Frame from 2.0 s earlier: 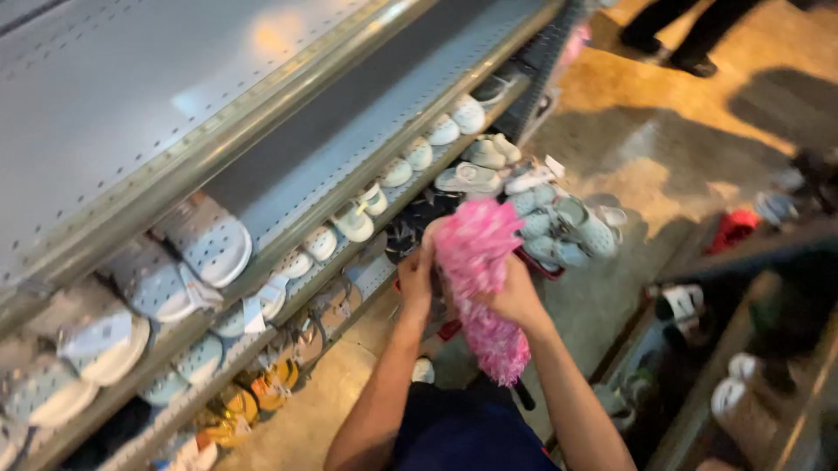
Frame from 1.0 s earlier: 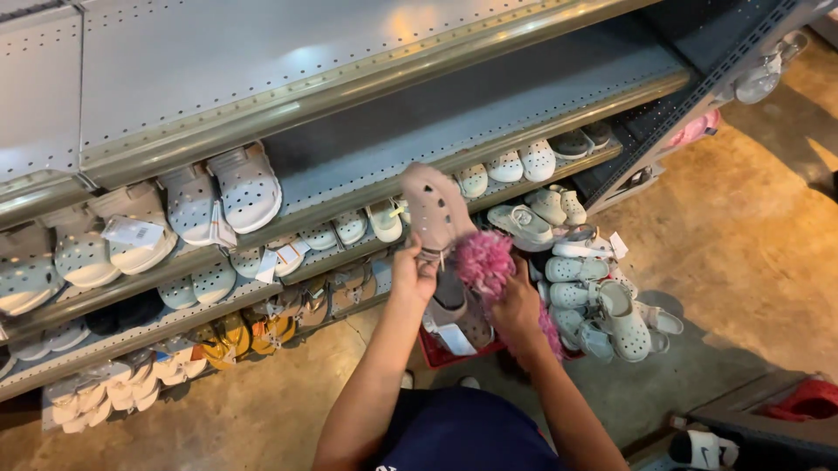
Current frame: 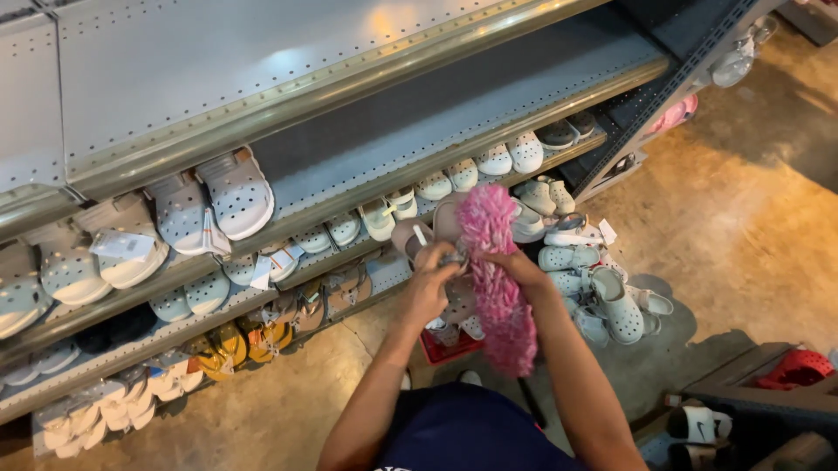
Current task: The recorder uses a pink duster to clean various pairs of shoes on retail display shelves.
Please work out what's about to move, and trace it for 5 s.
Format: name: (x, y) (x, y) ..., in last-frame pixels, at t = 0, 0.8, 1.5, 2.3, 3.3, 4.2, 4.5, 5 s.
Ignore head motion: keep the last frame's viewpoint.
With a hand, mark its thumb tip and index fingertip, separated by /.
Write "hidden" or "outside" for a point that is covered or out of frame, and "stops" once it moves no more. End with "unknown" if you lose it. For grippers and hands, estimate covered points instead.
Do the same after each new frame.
pink fluffy duster with black handle: (499, 281) (502, 266) (581, 274) (471, 231) (471, 267) (516, 246) (518, 258) (503, 250)
pair of dusty-pink clogs with tag: (439, 249) (425, 260) (436, 271) (456, 275) (420, 283) (451, 279) (454, 267) (454, 284)
left hand: (444, 278)/(462, 269) (438, 289)/(424, 271) (440, 312)/(439, 286) (441, 289)/(417, 267) (372, 261)/(406, 247) (422, 278)/(418, 273) (457, 285)/(461, 256) (440, 283)/(434, 262)
right hand: (481, 256)/(473, 248) (498, 259)/(501, 230) (515, 274)/(508, 254) (465, 249)/(470, 221) (444, 271)/(435, 242) (494, 234)/(517, 221) (503, 248)/(504, 236) (499, 265)/(495, 252)

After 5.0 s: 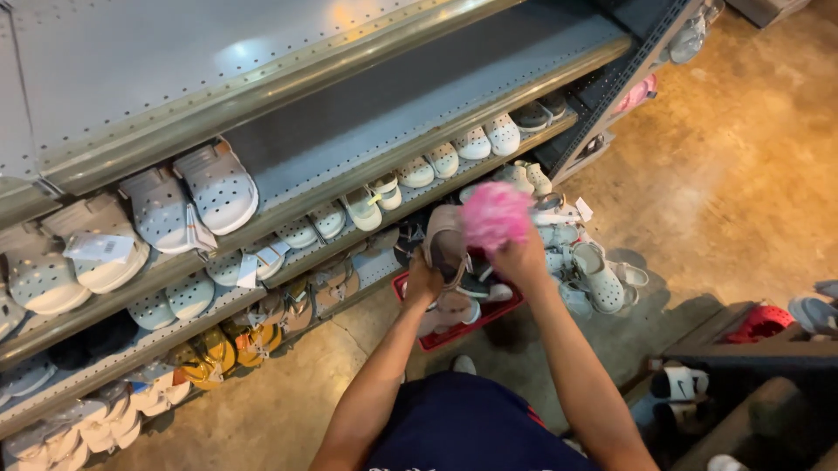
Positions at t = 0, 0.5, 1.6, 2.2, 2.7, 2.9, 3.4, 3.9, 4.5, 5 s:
pink fluffy duster with black handle: (496, 220) (534, 235) (539, 243) (548, 266) (520, 253) (512, 278) (490, 245) (509, 297) (556, 345) (525, 374)
pair of dusty-pink clogs with tag: (448, 262) (443, 260) (460, 263) (455, 291) (474, 290) (481, 294) (471, 294) (471, 244) (517, 311) (551, 364)
left hand: (434, 262)/(426, 242) (440, 276)/(438, 264) (451, 282)/(450, 272) (461, 283)/(467, 273) (457, 277)/(468, 255) (448, 269)/(459, 252) (459, 278)/(463, 255) (467, 247)/(477, 243) (514, 291)/(524, 299) (529, 327)/(541, 334)
right hand: (493, 235)/(490, 222) (448, 267)/(425, 239) (480, 278)/(460, 260) (485, 297)/(480, 285) (535, 279)/(536, 243) (522, 298)/(521, 266) (492, 265)/(499, 231) (493, 307)/(528, 286) (536, 349)/(580, 352) (511, 382)/(541, 374)

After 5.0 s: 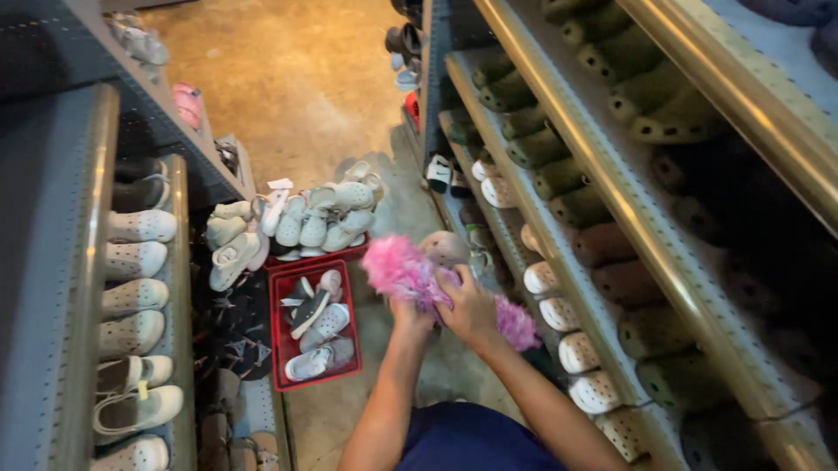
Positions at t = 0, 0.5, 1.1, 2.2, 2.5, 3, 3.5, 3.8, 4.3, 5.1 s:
pink fluffy duster with black handle: (435, 288) (498, 248) (469, 256) (452, 260) (434, 268) (447, 265) (430, 280) (471, 259) (424, 276) (451, 276)
pair of dusty-pink clogs with tag: (439, 262) (452, 276) (408, 258) (390, 263) (420, 297) (415, 279) (443, 257) (408, 266) (418, 296) (420, 292)
left hand: (400, 269)/(411, 260) (432, 272)/(446, 255) (412, 249)/(417, 241) (413, 292)/(424, 275) (419, 277)/(417, 246) (420, 275)/(411, 258) (386, 259)/(382, 235) (372, 270)/(374, 248) (378, 264)/(385, 245) (423, 310)/(418, 284)
right hand: (439, 303)/(437, 273) (508, 268)/(513, 243) (463, 273)/(468, 242) (441, 264)/(443, 219) (426, 284)/(432, 215) (448, 268)/(449, 225) (441, 283)/(433, 254) (475, 259)/(475, 229) (428, 283)/(423, 253) (461, 272)/(450, 248)

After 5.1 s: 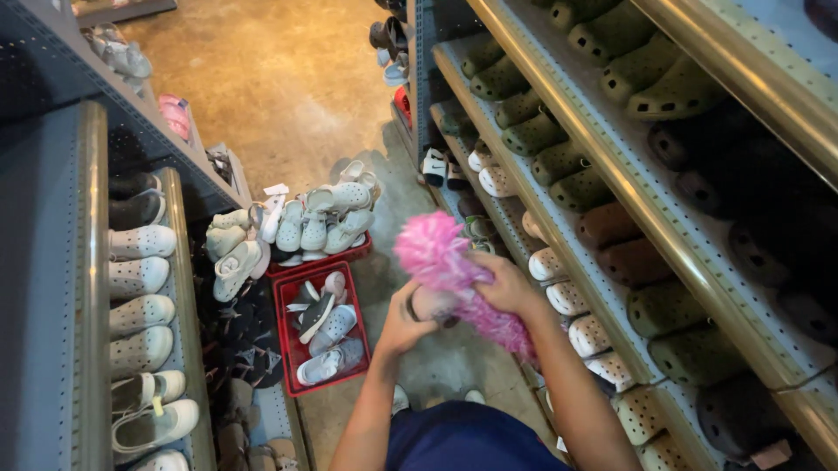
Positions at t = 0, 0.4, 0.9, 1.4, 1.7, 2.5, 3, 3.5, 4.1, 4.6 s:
pink fluffy duster with black handle: (465, 285) (510, 290) (505, 294) (484, 289) (475, 289) (489, 253) (478, 267) (453, 266) (509, 269) (487, 335)
pair of dusty-pink clogs with tag: (435, 304) (448, 287) (441, 290) (427, 301) (443, 319) (427, 265) (416, 265) (457, 251) (457, 281) (441, 269)
left hand: (439, 322)/(432, 296) (433, 333)/(437, 290) (425, 324)/(424, 288) (417, 314)/(412, 294) (450, 311)/(438, 283) (442, 292)/(410, 267) (430, 293)/(407, 265) (443, 282)/(417, 260) (458, 305)/(444, 268) (444, 316)/(444, 298)
right hand: (475, 282)/(462, 258) (506, 259)/(490, 260) (503, 279)/(491, 269) (475, 299)/(477, 262) (471, 294)/(468, 256) (487, 257)/(481, 234) (470, 270)/(456, 249) (456, 274)/(451, 246) (512, 267)/(520, 238) (499, 341)/(500, 327)

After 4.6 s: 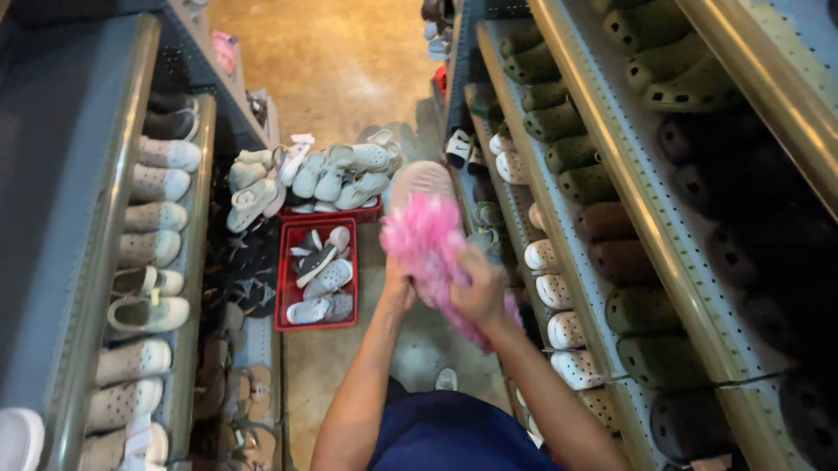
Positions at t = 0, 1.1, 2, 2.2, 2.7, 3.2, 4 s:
pink fluffy duster with black handle: (439, 262) (435, 221) (396, 203) (364, 225) (323, 173) (253, 176) outside
pair of dusty-pink clogs with tag: (422, 209) (408, 288) (358, 238) (351, 229) (316, 243) (284, 220) outside
left hand: (416, 252)/(420, 238) (416, 304)/(391, 266) (362, 257)/(360, 235) (372, 250)/(361, 244) (331, 223)/(324, 240) (280, 217)/(265, 222) outside
right hand: (448, 268)/(452, 256) (444, 220)/(439, 192) (389, 200)/(378, 185) (367, 222)/(356, 209) (322, 192)/(312, 179) (266, 187)/(241, 183) outside

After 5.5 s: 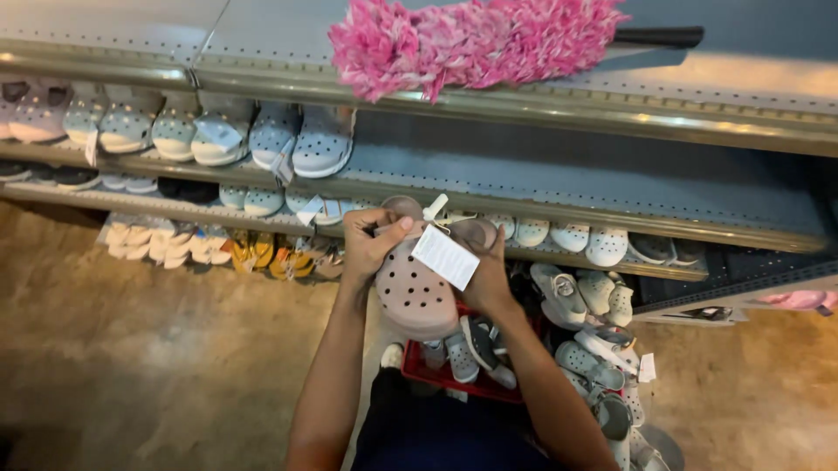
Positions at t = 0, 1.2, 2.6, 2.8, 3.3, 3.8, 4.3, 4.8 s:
pair of dusty-pink clogs with tag: (429, 268) (407, 189) (391, 161) (389, 158) (390, 155) (387, 152) (401, 128) (401, 128)
left hand: (407, 218)/(385, 241) (385, 165)/(382, 148) (386, 195)/(361, 144) (387, 191)/(368, 126) (387, 178)/(376, 142) (369, 170)/(344, 135) (403, 201)/(405, 190) (476, 323)/(477, 320)
right hand: (448, 268)/(445, 236) (449, 173)/(440, 156) (391, 207)/(404, 170) (396, 199)/(395, 176) (398, 183)/(403, 153) (379, 188)/(384, 158) (404, 208)/(407, 197) (495, 338)/(496, 332)

